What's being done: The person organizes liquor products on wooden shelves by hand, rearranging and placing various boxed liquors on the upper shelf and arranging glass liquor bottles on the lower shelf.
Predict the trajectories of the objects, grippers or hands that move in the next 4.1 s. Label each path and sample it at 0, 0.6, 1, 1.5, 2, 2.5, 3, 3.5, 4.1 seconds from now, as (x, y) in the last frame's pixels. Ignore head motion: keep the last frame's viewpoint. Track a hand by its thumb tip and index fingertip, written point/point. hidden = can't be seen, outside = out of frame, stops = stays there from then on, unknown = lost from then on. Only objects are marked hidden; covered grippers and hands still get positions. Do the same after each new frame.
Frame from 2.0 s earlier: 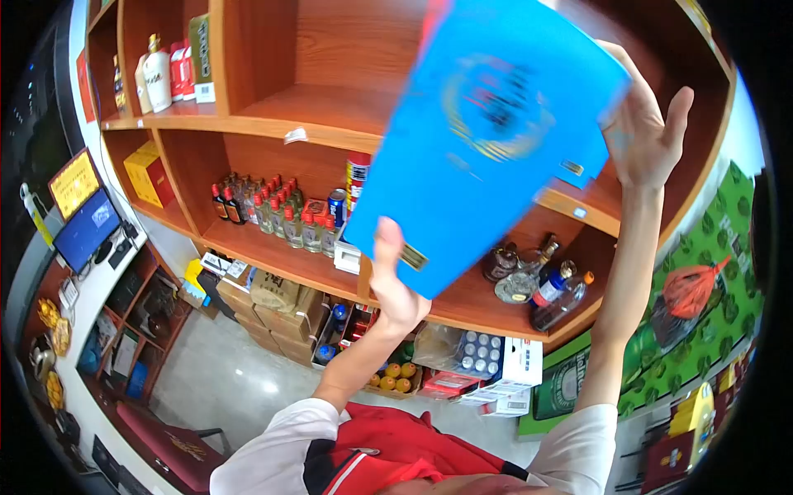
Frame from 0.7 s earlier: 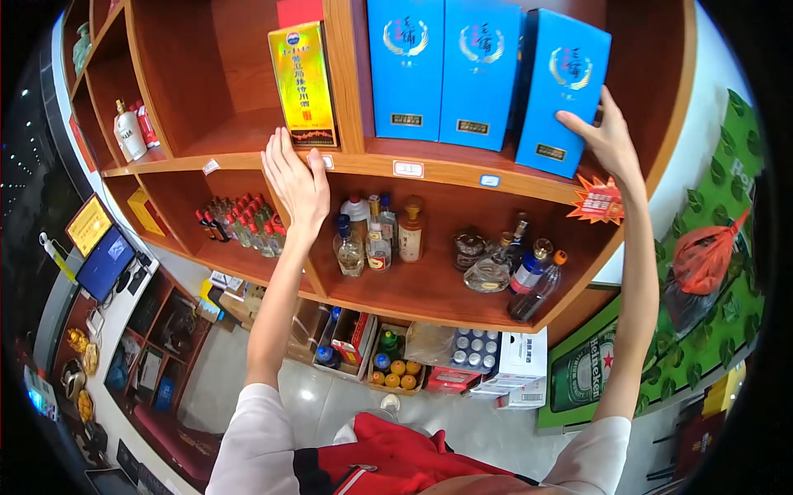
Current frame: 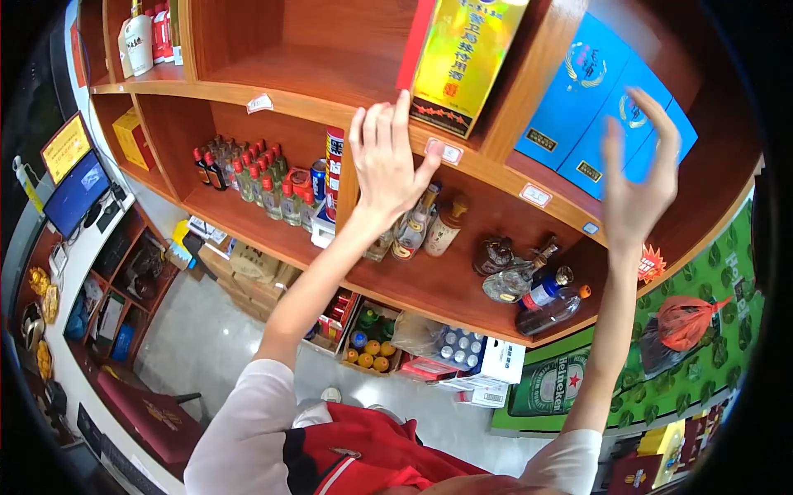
yellow liquor box: (462, 62) (456, 56) (463, 53) (456, 41) (328, 27) (293, 28) (283, 18) stops
red liquor box: (415, 43) (415, 43) (415, 43) (415, 43) (455, 30) (456, 43) (411, 40) (407, 31) (669, 162)
left hand: (440, 142)/(402, 93) (428, 142)/(397, 95) (426, 143)/(394, 95) (452, 80)/(401, 3) (314, 35)/outside (301, 31)/outside (410, 160)/(325, 45) (416, 181)/(314, 83) (548, 254)/(497, 123)
right hand: (615, 119)/(640, 95) (438, 28)/outside (446, 36)/outside (445, 26)/outside outside outside outside outside unknown

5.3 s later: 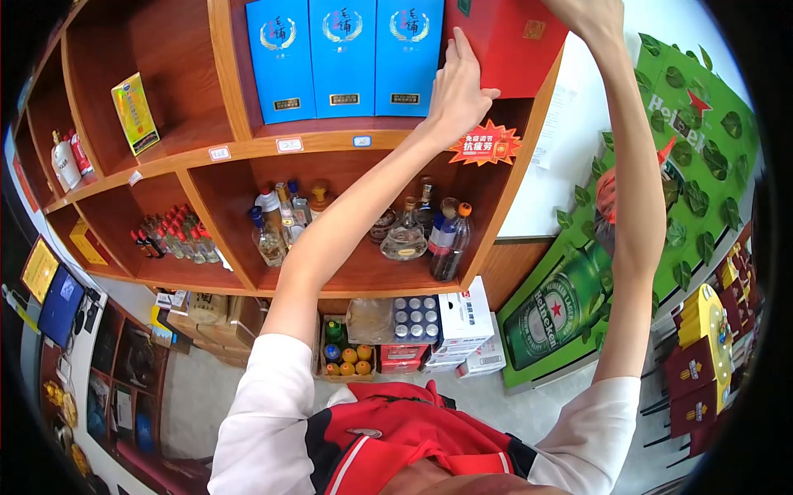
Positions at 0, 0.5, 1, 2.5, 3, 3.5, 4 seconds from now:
yellow liquor box: (135, 114) (135, 114) (135, 114) (147, 127) (129, 117) (148, 141) (476, 63)
red liquor box: (506, 43) (487, 48) (480, 69) (497, 55) stops
left hand: (492, 90)/(450, 31) (465, 94)/(437, 45) (478, 82)/(450, 72) (150, 93)/(116, 84) (102, 111)/(87, 114) (96, 154)/(118, 117) (487, 10)/outside
right hand: outside outside (451, 4)/outside (152, 152)/(151, 136) (138, 163)/(131, 117) (176, 197)/(154, 191) (461, 101)/(507, 82)

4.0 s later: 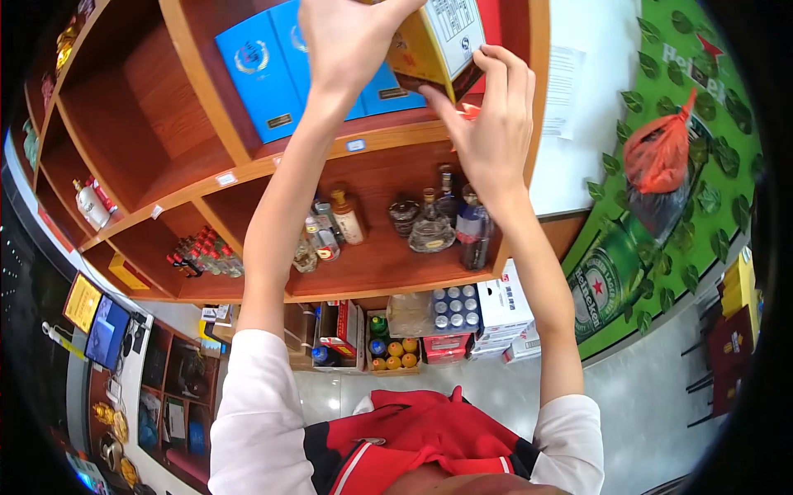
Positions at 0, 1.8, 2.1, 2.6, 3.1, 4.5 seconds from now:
yellow liquor box: (436, 45) (502, 81) (494, 73) (498, 65) hidden (471, 71)
left hand: outside (522, 33)/outside (498, 48)/outside (501, 59)/(464, 12) unknown
right hand: (436, 88)/(479, 57) (496, 122)/(504, 104) (493, 122)/(502, 105) (485, 125)/(503, 100) unknown

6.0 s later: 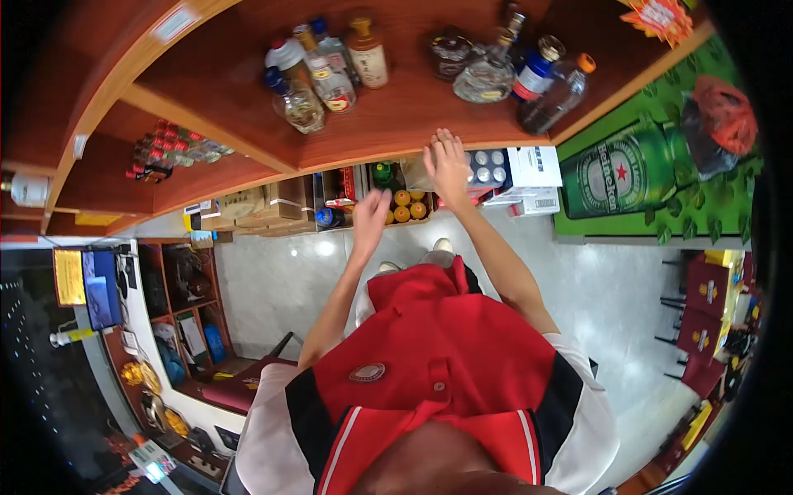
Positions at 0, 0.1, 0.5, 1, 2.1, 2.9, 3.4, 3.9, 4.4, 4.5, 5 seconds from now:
clear Hennessy bottle with gold cap: (486, 77) (486, 77) (490, 77) (484, 83) (350, 256) (226, 305) (168, 269) (49, 216) (79, 39) (89, 29) (97, 22)
left hand: (387, 195)/(385, 208) (423, 153)/(418, 160) (507, 59)/(487, 41) (510, 45)/(490, 42) (287, 258)/(296, 259) (175, 324)/(174, 316) (115, 284)/(111, 271) unknown
right hand: (429, 147)/(436, 138) (429, 150)/(437, 138) (435, 155)/(441, 140) (471, 134)/(475, 127) (369, 271)/(363, 228) (219, 318)/(213, 296) (157, 298)/(153, 251) (61, 279)/(35, 239) (62, 109)/(88, 13) (71, 93)/(102, 0) (88, 68)/(109, 0)

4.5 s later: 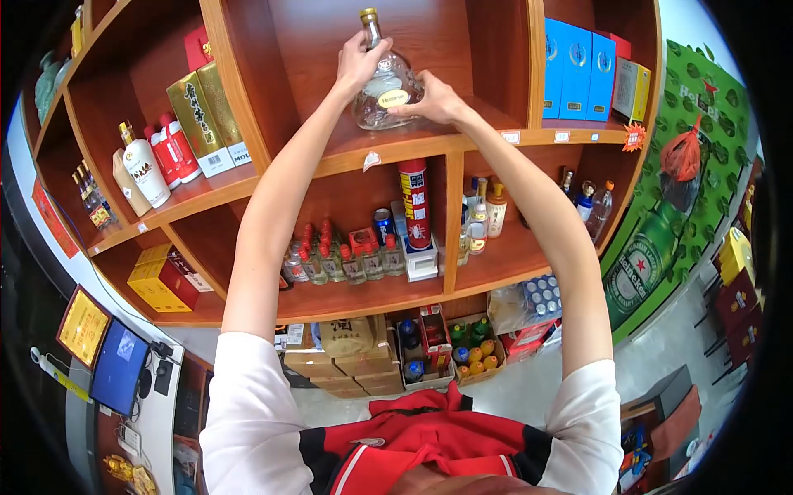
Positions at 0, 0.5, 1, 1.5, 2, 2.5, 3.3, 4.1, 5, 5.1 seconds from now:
clear Hennessy bottle with gold cap: (387, 90) (338, 93) (329, 94) (332, 104) (317, 94) stops
squat brown bottle with yellow ribbon: (533, 208) (533, 208) (533, 208) (533, 208) (533, 208) (533, 208) (537, 204) (543, 240) (434, 175) (428, 113)
left hand: (391, 40)/(381, 43) (347, 54)/(330, 53) (322, 59)/(302, 58) (329, 53)/(298, 45) (360, 39)/(343, 34) (552, 235)/(543, 216) (549, 207)/(535, 183) (559, 237)/(518, 216) (506, 209)/(377, 143) (489, 124)/(397, 61)
right hand: (389, 117)/(418, 81) (340, 119)/(364, 84) (319, 120)/(345, 84) (377, 150)/(391, 130) (543, 349)/(545, 354) (553, 317)/(551, 322) (553, 238)/(547, 239) (561, 250)/(559, 225) (477, 239)/(477, 158) (452, 170)/(455, 107)

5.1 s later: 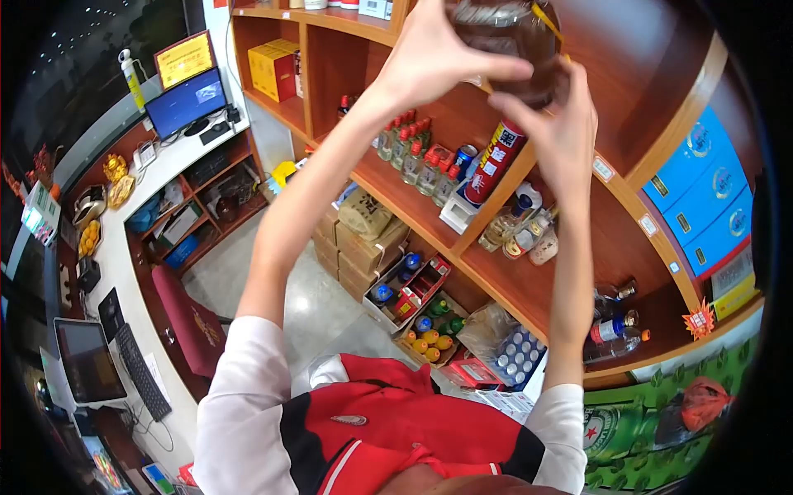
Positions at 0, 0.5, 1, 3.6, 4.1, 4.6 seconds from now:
squat brown bottle with yellow ribbon: (511, 43) (539, 33) (540, 39) hidden hidden hidden
clear square bottle with blue cap: (501, 228) (501, 228) (501, 228) hidden (474, 301) (483, 340)
left hand: (532, 60)/outside (555, 51)/(528, 4) (546, 56)/(532, 13) unknown
right hand: (496, 98)/(546, 63) (524, 61)/(552, 54) (520, 60)/(561, 55) unknown

